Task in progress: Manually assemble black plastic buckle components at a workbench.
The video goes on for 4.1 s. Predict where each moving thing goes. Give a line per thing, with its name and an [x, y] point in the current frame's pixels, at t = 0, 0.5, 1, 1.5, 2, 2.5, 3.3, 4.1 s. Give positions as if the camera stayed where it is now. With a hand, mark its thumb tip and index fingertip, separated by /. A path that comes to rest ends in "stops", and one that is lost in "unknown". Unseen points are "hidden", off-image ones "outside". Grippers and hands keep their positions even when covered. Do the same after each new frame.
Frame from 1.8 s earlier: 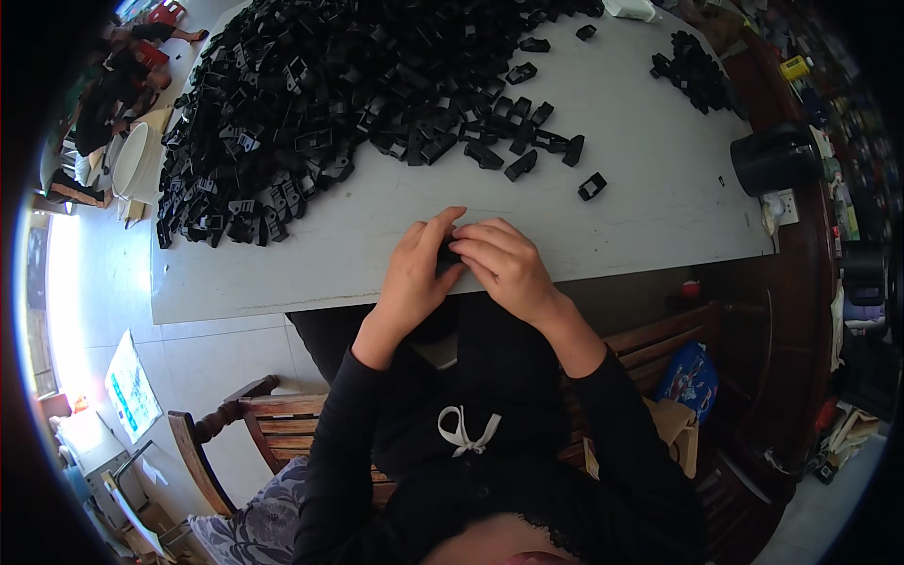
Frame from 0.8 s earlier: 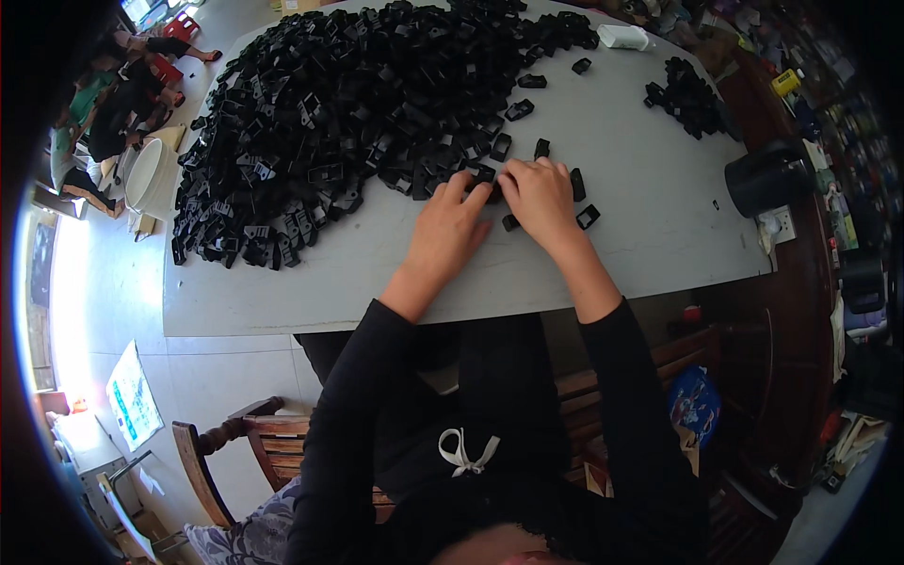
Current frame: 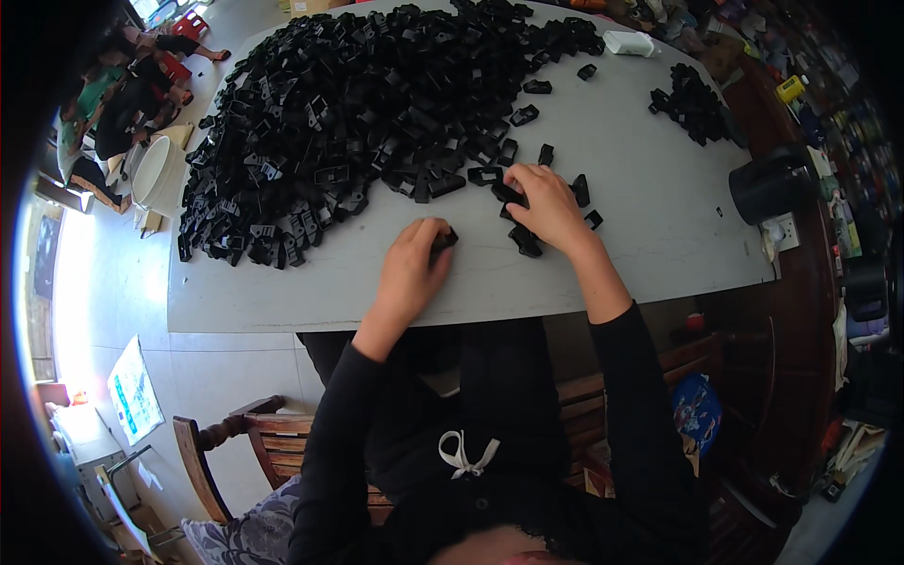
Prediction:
black buckle frame: [444, 242] [432, 273] [427, 269] [427, 265] [439, 260] [447, 255] [435, 304] hidden
black buckle lever: [508, 194] [521, 194] [453, 270] hidden hidden hidden hidden hidden
left hand: [446, 253]/[443, 226] [431, 287]/[435, 260] [434, 284]/[430, 229] [432, 277]/[432, 228] [438, 261]/[442, 224] [443, 265]/[448, 241] [429, 314]/[437, 292] [436, 224]/[448, 208]
right hand: [512, 204]/[511, 186] [508, 205]/[516, 189] [444, 277]/[438, 253] [444, 296]/[426, 271] [449, 289]/[437, 248] [489, 269]/[491, 234] [497, 179]/[478, 165] [506, 205]/[500, 191]

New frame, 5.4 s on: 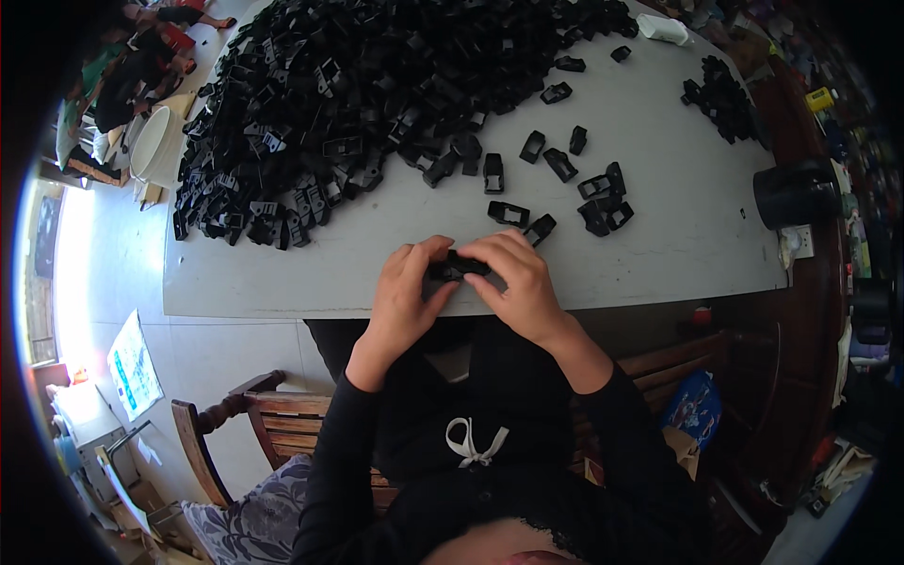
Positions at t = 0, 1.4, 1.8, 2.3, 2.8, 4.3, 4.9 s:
black buckle frame: hidden hidden [436, 209] [407, 216] [409, 250] hidden hidden
black buckle lever: hidden hidden [480, 168] [510, 168] [476, 235] hidden hidden
left hand: [449, 285]/[447, 243] [425, 291]/[427, 262] [428, 229]/[422, 196] [438, 230]/[431, 192] [402, 263]/[404, 241] [404, 297]/[398, 255] [428, 260]/[410, 208]
right hand: [473, 273]/[466, 240] [489, 161]/[456, 142] [464, 160]/[466, 151] [511, 175]/[497, 155] [472, 252]/[458, 225] [489, 275]/[478, 235] [517, 216]/[522, 179]

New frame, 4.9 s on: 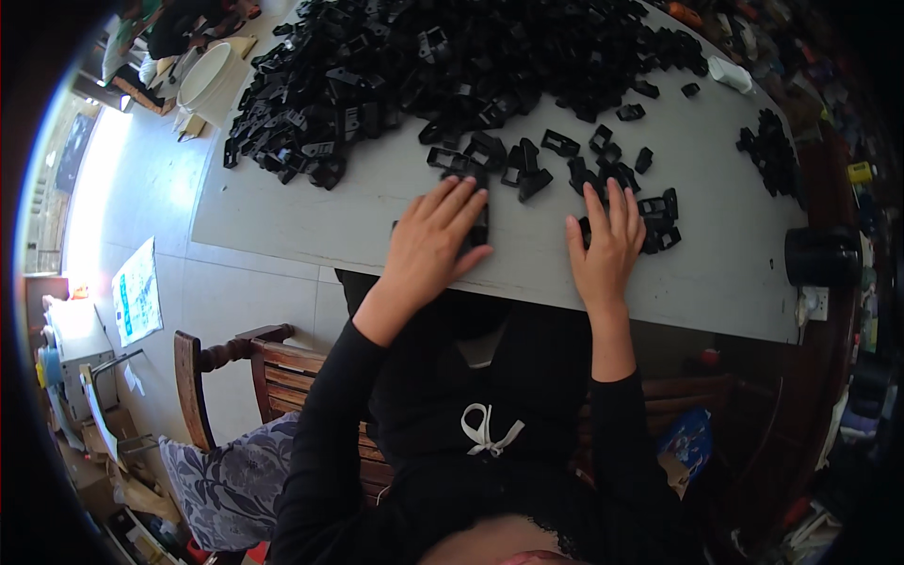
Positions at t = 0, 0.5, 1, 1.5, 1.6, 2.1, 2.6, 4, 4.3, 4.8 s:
black buckle frame: hidden [496, 245] [499, 247] [479, 263] [477, 263] [483, 276] [481, 280] hidden hidden hidden
black buckle lever: hidden [537, 194] [544, 194] [567, 256] [556, 259] hidden hidden hidden hidden hidden
black buckle frame: hidden hidden [463, 223] [463, 223] [463, 223] [463, 223] [463, 223] [462, 275] [494, 282] [494, 282]
black buckle lever: hidden [494, 187] [494, 187] [494, 187] [494, 187] [494, 187] [494, 187] [494, 187] [494, 187] [525, 186]
left hand: [483, 241]/[478, 187] [465, 211]/[474, 190] [486, 261]/[488, 236] [491, 280]/[484, 261] [488, 286]/[477, 268] [483, 292]/[488, 249] [483, 296]/[491, 245] [471, 291]/[474, 252] [451, 261]/[451, 233] [449, 238]/[443, 216]
right hand: [573, 219]/[586, 184] [535, 200]/[536, 182] [548, 200]/[548, 178] [563, 265]/[557, 231] [546, 271]/[546, 235] [511, 286]/[503, 272] [504, 302]/[494, 283] [492, 286]/[478, 266] [525, 235]/[500, 219] [519, 195]/[520, 175]

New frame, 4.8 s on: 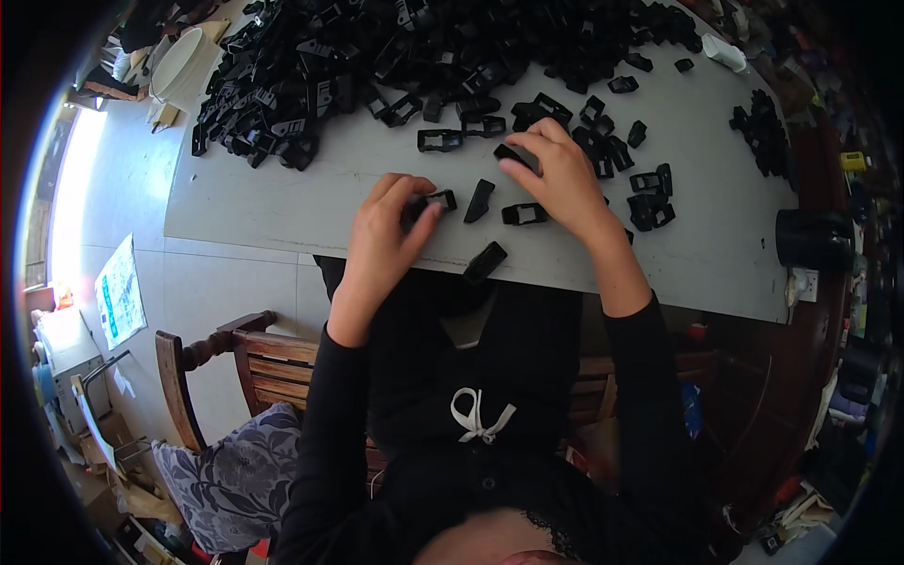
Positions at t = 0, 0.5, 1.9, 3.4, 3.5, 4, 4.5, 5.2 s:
black buckle frame: [432, 205] [436, 231] hidden hidden hidden hidden hidden hidden
black buckle frame: [479, 201] [479, 201] [479, 201] [513, 246] [512, 247] [505, 241] hidden hidden
black buckle frame: [524, 213] [524, 213] [524, 213] [524, 213] [524, 213] [524, 213] [540, 206] [495, 243]
black buckle lever: hidden hidden hidden hidden hidden hidden [553, 168] [518, 240]
left hand: [434, 214]/[427, 191] [436, 248]/[438, 216] [451, 260]/[451, 253] [499, 263]/[506, 244] [499, 264]/[505, 239] [486, 261]/[496, 228] [530, 244]/[550, 220] [490, 259]/[499, 227]
right hand: [509, 168]/[510, 146] [463, 241]/[445, 220] [510, 66]/[516, 43] [531, 251]/[546, 231] [531, 256]/[543, 238] [518, 273]/[514, 247] [555, 177]/[556, 158] [520, 244]/[530, 231]

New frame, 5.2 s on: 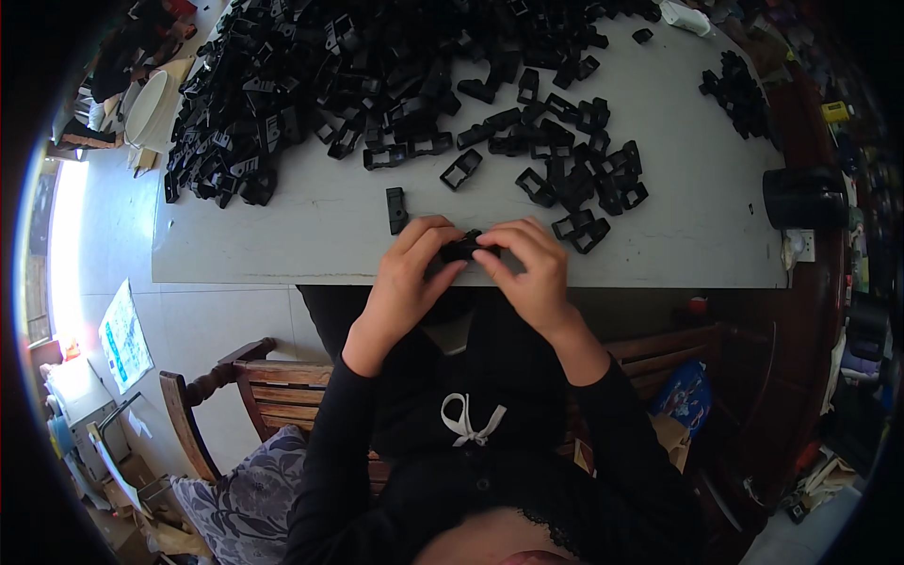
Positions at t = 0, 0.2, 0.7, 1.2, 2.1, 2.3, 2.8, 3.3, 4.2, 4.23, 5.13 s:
black buckle frame: [455, 250] [455, 255] [449, 252] [458, 272] hidden hidden hidden hidden hidden hidden hidden
black buckle frame: [397, 209] [397, 209] [397, 209] [397, 209] [419, 223] [423, 226] [431, 240] [421, 245] [417, 246] [420, 249] [440, 260]
black buckle lever: hidden hidden hidden hidden [511, 140] [510, 130] [486, 163] [445, 244] hidden hidden hidden
black buckle lever: hidden hidden hidden hidden hidden hidden [472, 135] [472, 135] [472, 135] [472, 135] [496, 140]
left hand: [455, 265]/[458, 232] [454, 272]/[460, 236] [448, 269]/[460, 220] [435, 277]/[435, 251] [411, 230]/[402, 223] [414, 235]/[405, 229] [419, 254]/[411, 244] [424, 260]/[410, 219] [418, 266]/[411, 228] [418, 266]/[413, 229] [445, 183]/[443, 166]
right hand: [482, 247]/[489, 232] [476, 264]/[480, 243] [463, 292]/[454, 262] [489, 144]/[495, 138] [499, 146]/[510, 131] [502, 139]/[529, 128] [491, 175]/[503, 156] [449, 254]/[441, 231] [446, 285]/[436, 243] [453, 272]/[444, 230] [496, 154]/[512, 136]

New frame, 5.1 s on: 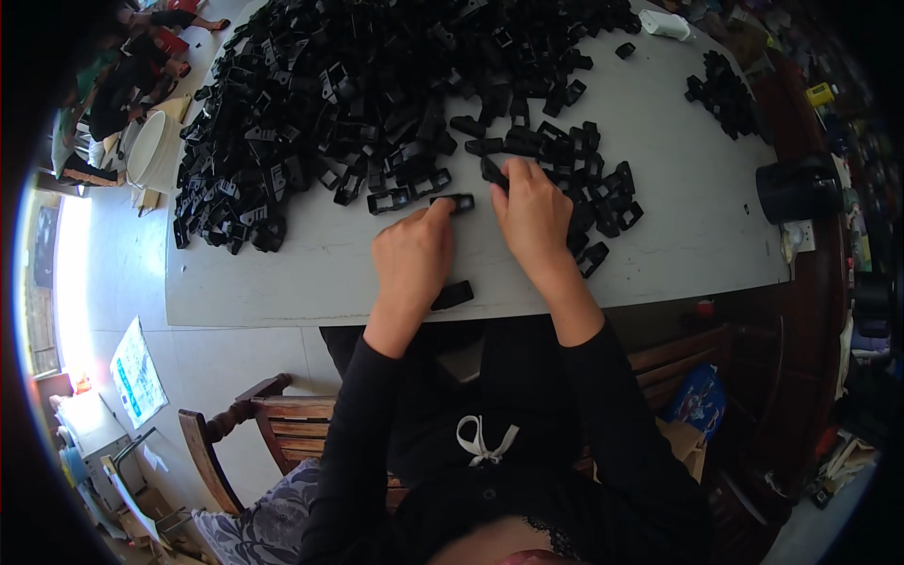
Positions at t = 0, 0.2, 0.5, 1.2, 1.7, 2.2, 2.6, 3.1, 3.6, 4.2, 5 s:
black buckle frame: [452, 205] [439, 242] [433, 256] [450, 246] [468, 234] stops
black buckle lever: [494, 174] [494, 195] [460, 248] hidden hidden hidden hidden hidden hidden hidden hidden
black buckle frame: [388, 201] [388, 201] [388, 201] [388, 201] [412, 241] [410, 253] [437, 278] stops
black buckle lever: [484, 145] [484, 145] [484, 145] [484, 145] [479, 193] hidden hidden hidden hidden hidden hidden
black buckle frame: [429, 184] [429, 184] [429, 184] [429, 184] [429, 184] [429, 184] [429, 184] [426, 228] [422, 231] [417, 232] [425, 252]
black buckle lever: hidden hidden hidden hidden hidden hidden hidden [491, 180] [458, 227] hidden hidden
left hand: [449, 220]/[446, 204] [446, 245]/[439, 223] [444, 269]/[441, 211] [424, 260]/[413, 210] [419, 255]/[407, 219] [420, 265]/[412, 217] [425, 233]/[418, 205] [431, 233]/[424, 210] [434, 243]/[423, 185] [421, 248]/[415, 186] [372, 228]/[365, 220]
right hand: [496, 188]/[509, 169] [502, 202]/[512, 187] [468, 257]/[467, 239] [471, 243]/[464, 217] [480, 210]/[488, 187] [432, 258]/[419, 244] [470, 223]/[465, 208] [505, 186]/[493, 169] [435, 236]/[451, 212] [438, 273]/[430, 223] [493, 163]/[496, 158]

